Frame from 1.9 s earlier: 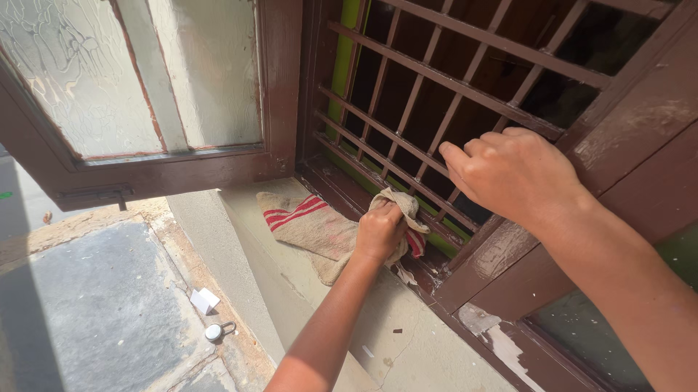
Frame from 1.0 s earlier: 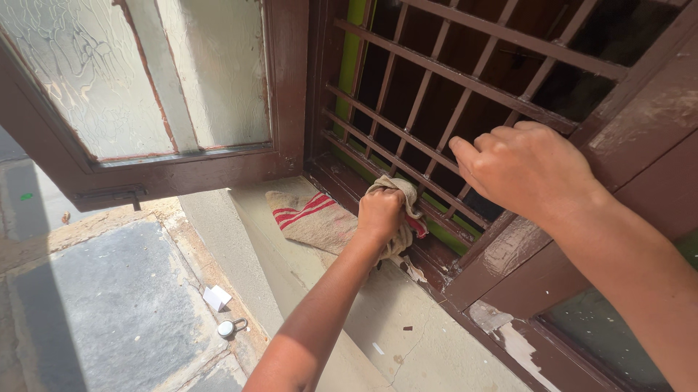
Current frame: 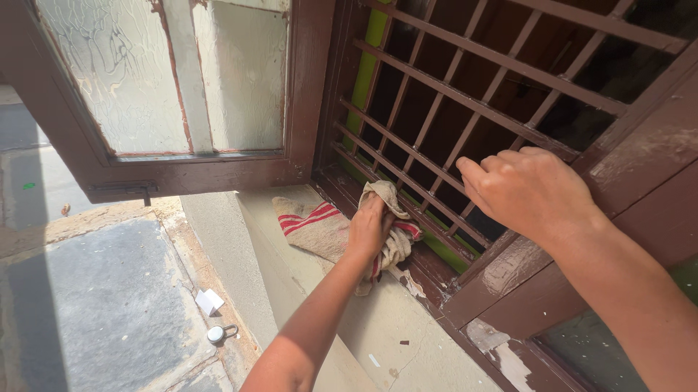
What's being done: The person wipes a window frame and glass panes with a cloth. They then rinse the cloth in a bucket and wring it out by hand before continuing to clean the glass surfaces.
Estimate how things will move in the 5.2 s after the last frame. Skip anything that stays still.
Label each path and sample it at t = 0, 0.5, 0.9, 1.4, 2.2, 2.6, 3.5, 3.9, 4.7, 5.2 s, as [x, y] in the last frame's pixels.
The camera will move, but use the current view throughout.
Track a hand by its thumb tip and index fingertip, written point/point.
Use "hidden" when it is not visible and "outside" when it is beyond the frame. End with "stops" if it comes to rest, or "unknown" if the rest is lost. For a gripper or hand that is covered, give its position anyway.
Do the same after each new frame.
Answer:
beige cloth with red stripes: [340, 232] [368, 234] [369, 233] [335, 230] [360, 226] [354, 233] [351, 228] [351, 228] [342, 220] [340, 220]
left hand: [391, 215]/[385, 200] [377, 192]/[378, 190] [377, 197]/[378, 193] [374, 200]/[377, 190] [368, 191]/[352, 165] [352, 180]/[355, 178] [351, 180]/[349, 176] [351, 184]/[346, 176] [337, 167]/[334, 157] [333, 174]/[337, 167]
right hand: [471, 170]/[494, 183] [472, 171]/[494, 179] [475, 172]/[497, 183] [473, 172]/[495, 186] [475, 174]/[497, 183] [477, 174]/[500, 185] [471, 174]/[491, 185] [468, 181]/[485, 182] [473, 184]/[487, 183] [474, 178]/[488, 178]

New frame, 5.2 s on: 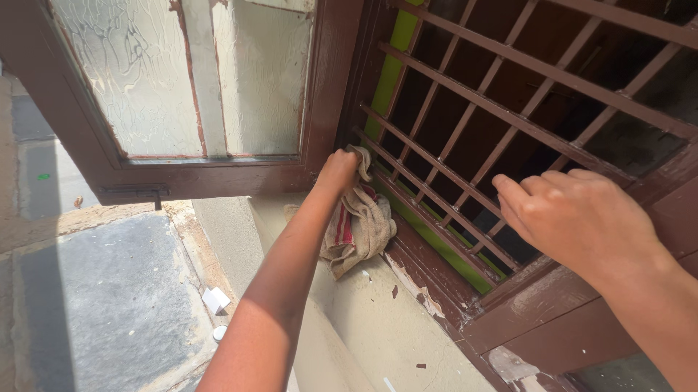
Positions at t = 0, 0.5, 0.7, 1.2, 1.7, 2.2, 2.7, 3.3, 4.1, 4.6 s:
beige cloth with red stripes: [356, 220] [359, 221] [361, 220] [355, 225] [355, 222] [350, 236] [316, 253] [255, 253] [322, 180] [366, 65]
left hand: [352, 173]/[357, 165] [357, 166]/[359, 161] [357, 168]/[360, 164] [348, 172]/[352, 167] [353, 176]/[352, 168] [353, 185]/[340, 187] [309, 189]/[323, 192] [125, 190]/[145, 186] [275, 218]/[250, 189] [342, 89]/[341, 63]
right hand: [511, 195]/[528, 196] [510, 196]/[527, 197] [510, 197]/[526, 195] [504, 202]/[518, 197] [503, 193]/[528, 200] [497, 215]/[506, 204] [346, 280]/[343, 247] [395, 204]/[395, 189] [407, 96]/[365, 78] outside

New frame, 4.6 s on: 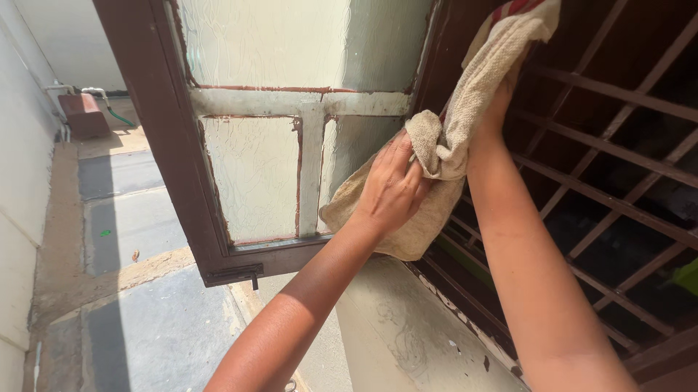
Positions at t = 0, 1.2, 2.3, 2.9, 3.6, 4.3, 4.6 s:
beige cloth with red stripes: [442, 152] [392, 142] [403, 123] [423, 33] [436, 70] [431, 111] [415, 141]
left hand: [422, 178]/[420, 155] [383, 148]/[362, 112] [385, 133]/[378, 93] [430, 31]/outside [441, 84]/[424, 31] [429, 133]/[417, 87] [403, 156]/[406, 118]
right hand: [501, 52]/[516, 31] [411, 68]/[429, 62] [419, 58]/[433, 43] outside outside [452, 26]/[456, 13] [435, 75]/[432, 68]

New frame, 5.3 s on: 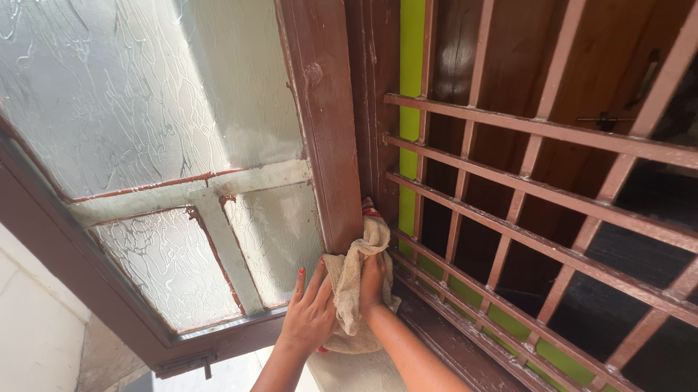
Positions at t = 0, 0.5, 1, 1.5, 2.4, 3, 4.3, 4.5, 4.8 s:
beige cloth with red stripes: [351, 285] [349, 295] [344, 288] [353, 331] [387, 381] [382, 359] [361, 370] [367, 371] [376, 369]
left hand: [333, 312]/[332, 280] [329, 324]/[331, 299] [329, 325]/[327, 286] [325, 353]/[330, 337] outside [350, 367]/[350, 348] [341, 379]/[339, 349] [346, 381]/[340, 348] [347, 374]/[343, 346]
right hand: [359, 253]/[359, 247] [351, 274]/[366, 261] [351, 247]/[366, 235] [362, 325]/[384, 299] [392, 328]/[396, 324] [385, 309]/[385, 319] [355, 325]/[365, 335] [360, 323]/[368, 330] [395, 319]/[389, 329]

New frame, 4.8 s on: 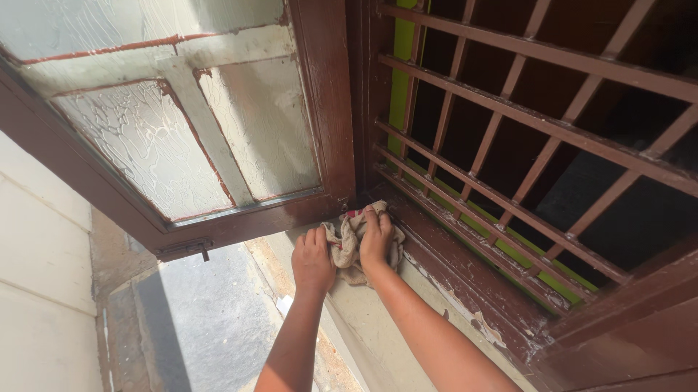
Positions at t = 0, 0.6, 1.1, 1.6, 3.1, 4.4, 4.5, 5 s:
beige cloth with red stripes: [351, 245] [347, 245] [349, 244] [331, 249] [236, 260] [162, 257] [167, 255] [170, 247]
brown window shutter with frosted glass panes: [191, 96] [191, 96] [191, 96] [191, 96] [191, 96] [206, 103] [210, 98] [206, 91]
left hand: [327, 248]/[324, 227] [325, 248]/[323, 228] [326, 246]/[324, 226] [300, 253]/[299, 236] [173, 272]/[165, 253] [146, 217]/[158, 180] [147, 217]/[162, 181] [155, 215]/[158, 180]
right hand: [370, 207]/[365, 216] [355, 214]/[358, 207] [353, 214]/[356, 215] [345, 222]/[346, 227] [293, 205]/[323, 203] [195, 264]/[179, 253] [208, 263]/[196, 251] [207, 253]/[198, 234]

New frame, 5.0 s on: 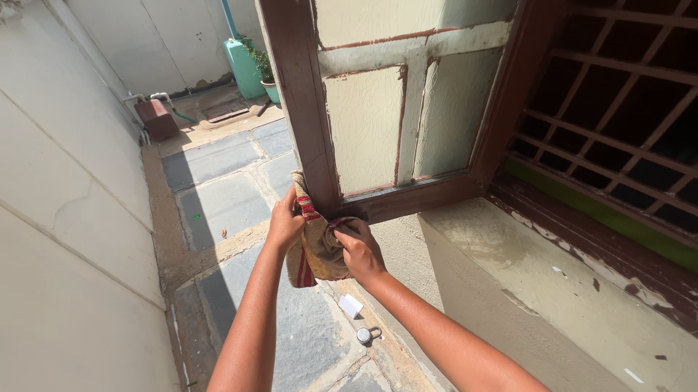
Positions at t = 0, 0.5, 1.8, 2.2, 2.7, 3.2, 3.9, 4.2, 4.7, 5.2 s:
beige cloth with red stripes: [316, 242] [324, 281] outside [674, 333] [636, 212] [680, 199] outside outside outside outside
brown window shutter with frosted glass panes: [409, 82] [409, 96] outside outside outside outside outside outside outside outside
left hand: [304, 212]/[305, 179] [313, 247]/[319, 214] outside outside/[673, 170] outside/[638, 62] outside outside outside outside outside
right hand: [345, 245]/[335, 228] [357, 270]/[356, 256] outside outside unknown

